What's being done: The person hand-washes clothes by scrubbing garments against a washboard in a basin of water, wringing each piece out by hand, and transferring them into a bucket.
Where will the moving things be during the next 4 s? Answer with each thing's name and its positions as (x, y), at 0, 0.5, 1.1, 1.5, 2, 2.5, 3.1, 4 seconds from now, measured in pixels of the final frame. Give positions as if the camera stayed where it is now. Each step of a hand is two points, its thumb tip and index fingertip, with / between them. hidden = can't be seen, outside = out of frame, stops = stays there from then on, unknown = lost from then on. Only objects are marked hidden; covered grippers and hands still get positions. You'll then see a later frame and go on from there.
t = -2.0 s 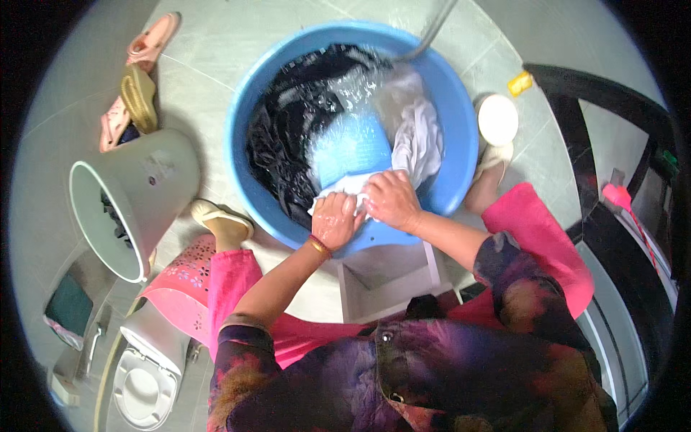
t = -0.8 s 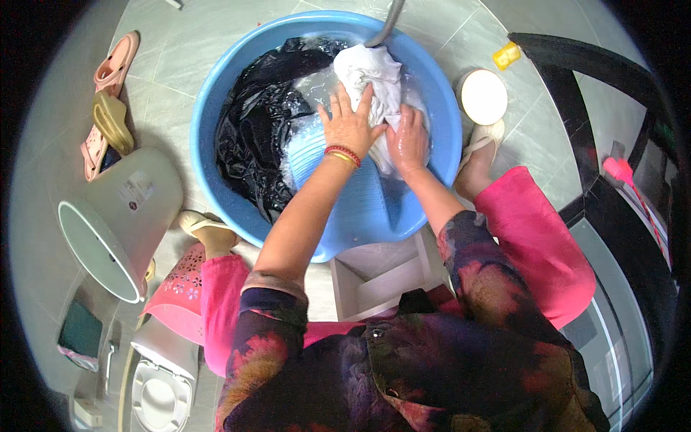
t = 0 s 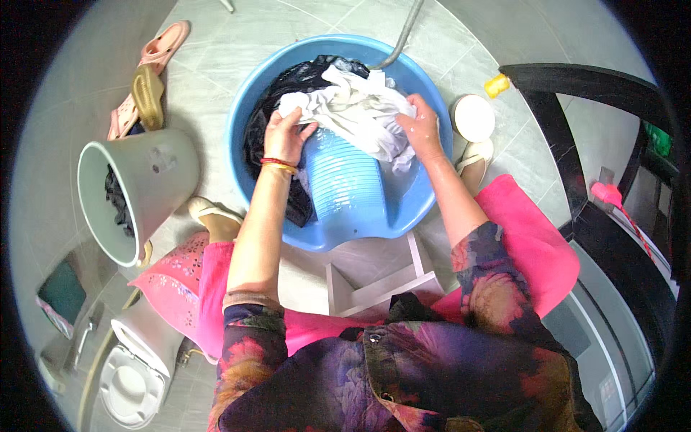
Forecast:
white garment: (356, 113) (327, 130) (358, 166) (353, 170) (365, 169) (391, 247) (382, 111) (378, 117)
left hand: (301, 111)/(301, 104) (270, 159)/(240, 137) (345, 213)/(348, 201) (342, 229)/(348, 215) (264, 132)/(267, 116) (583, 199)/(551, 60) (388, 145)/(386, 114) (361, 151)/(352, 101)
right hand: (398, 117)/(403, 104) (387, 144)/(378, 101) (392, 245)/(381, 220) (401, 247)/(394, 236) (439, 145)/(455, 131) (522, 266)/(602, 106) (397, 158)/(408, 135) (396, 96)/(391, 90)

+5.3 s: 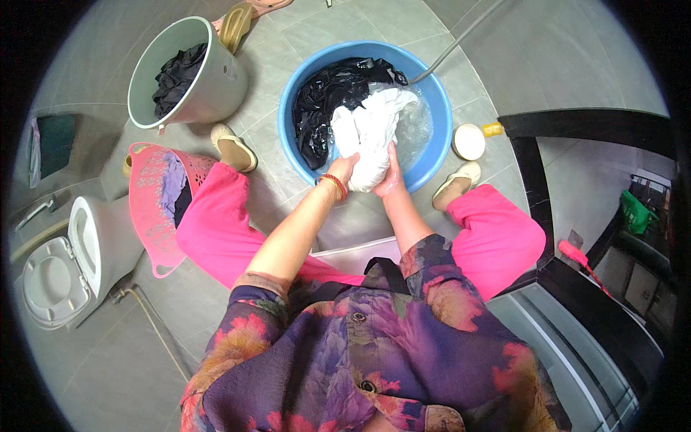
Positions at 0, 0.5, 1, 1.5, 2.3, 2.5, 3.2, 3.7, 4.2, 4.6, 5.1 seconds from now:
white garment: (369, 132) (374, 142) (364, 117) (343, 127) (349, 125) (351, 126) (356, 118) (366, 137) (380, 166) (407, 176) (384, 175)
left hand: (360, 152)/(363, 153) (363, 109)/(371, 118) (318, 95)/(365, 87) (363, 131)/(359, 132) (360, 128)/(354, 118) (355, 124)/(357, 118) (375, 134)/(375, 146) (375, 161)/(369, 164) (376, 156)/(362, 163) (372, 122)/(379, 127) (357, 99)/(370, 95)
right hand: (394, 143)/(368, 137) (384, 129)/(365, 125) (404, 124)/(351, 117) (361, 177)/(370, 155) (391, 142)/(372, 155) (396, 137)/(379, 134) (340, 195)/(335, 187) (338, 210)/(340, 204) (382, 147)/(366, 148) (402, 148)/(388, 147) (389, 151)/(360, 151)

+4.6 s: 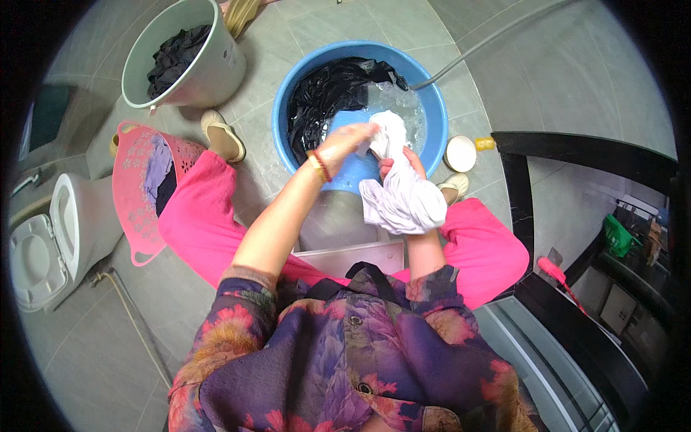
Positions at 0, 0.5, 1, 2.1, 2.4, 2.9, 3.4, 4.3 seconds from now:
white garment: (402, 186) (384, 188) (372, 194) (377, 194) (378, 194) (374, 204) (344, 195) (382, 134)
left hand: (374, 128)/(380, 133) (361, 103)/(375, 99) (352, 148)/(352, 118) (346, 116)/(345, 115) (352, 115)/(348, 112) (354, 99)/(372, 95) (361, 109)/(358, 117) (371, 170)/(355, 125)
right hand: (401, 157)/(386, 154) (389, 160)/(359, 156) (340, 176)/(333, 165) (368, 145)/(360, 130) (363, 146)/(348, 144) (363, 153)/(339, 145) (333, 151)/(334, 146) (415, 114)/(405, 106)

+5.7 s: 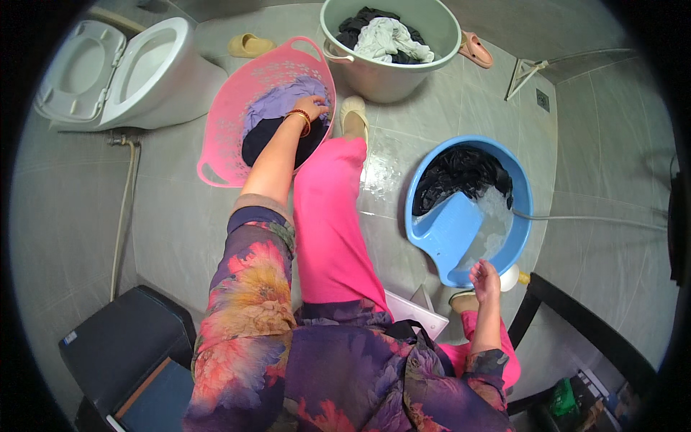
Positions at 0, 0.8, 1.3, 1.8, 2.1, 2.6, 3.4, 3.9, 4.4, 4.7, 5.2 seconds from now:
purple garment: (283, 100) (261, 79) (462, 168) (549, 238) (486, 218) (487, 207) (474, 224) (499, 238) (483, 240) (480, 230) (506, 245)
left hand: (326, 109)/(322, 100) outside unknown
right hand: (486, 261)/(482, 260) (476, 252)/(472, 250) (521, 205)/(544, 183) (535, 228)/(534, 220) (486, 263)/(500, 258) (460, 251)/(479, 237) (449, 246)/(451, 243) (490, 249)/(506, 246) (460, 243)/(472, 236) (463, 241)/(468, 234) (521, 237)/(520, 229)

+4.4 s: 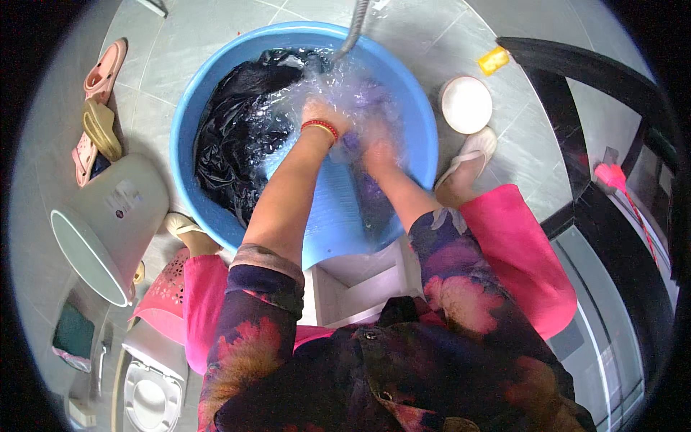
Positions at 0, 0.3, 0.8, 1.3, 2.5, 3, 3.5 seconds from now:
purple garment: (365, 113) (347, 114) (345, 178) (293, 176) (300, 184) (302, 176) (265, 236)
bunch of navy and khaki clothes: (188, 323) (188, 323) (188, 323) (188, 323) (188, 309) (187, 343) (180, 361)
left hand: (346, 115)/(337, 105) (334, 121)/(328, 103) (357, 198)/(314, 136) (268, 236)/(269, 225) (202, 285)/(171, 272) (183, 360)/(174, 352) (174, 368)/(159, 364)
right hand: (356, 145)/(354, 121) (354, 141)/(351, 123) (330, 162)/(317, 141) (377, 138)/(366, 135) (340, 179)/(336, 178) (343, 169)/(338, 169) (278, 239)/(267, 211)

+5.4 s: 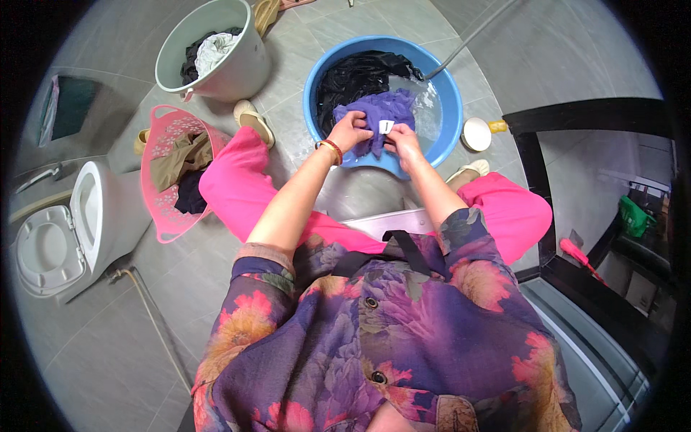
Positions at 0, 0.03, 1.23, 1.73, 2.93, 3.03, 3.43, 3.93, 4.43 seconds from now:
purple garment: (378, 117) (380, 117) (385, 104) (394, 87) (388, 116) (388, 117) (400, 110) (389, 98) (437, 42)
left hand: (371, 132)/(366, 124) (371, 133)/(363, 124) (397, 123)/(380, 112) (341, 46)/(341, 46) (329, 118)/(326, 112) (328, 124)/(324, 118) (363, 147)/(358, 136) (313, 73)/(310, 71) outside
right hand: (385, 130)/(385, 127) (388, 129)/(388, 126) (418, 97)/(409, 100) (458, 86)/(453, 81) (455, 99)/(450, 96) (455, 102)/(451, 98) (490, 85)/(487, 80) (480, 111)/(478, 101) (583, 14)/(570, 2)

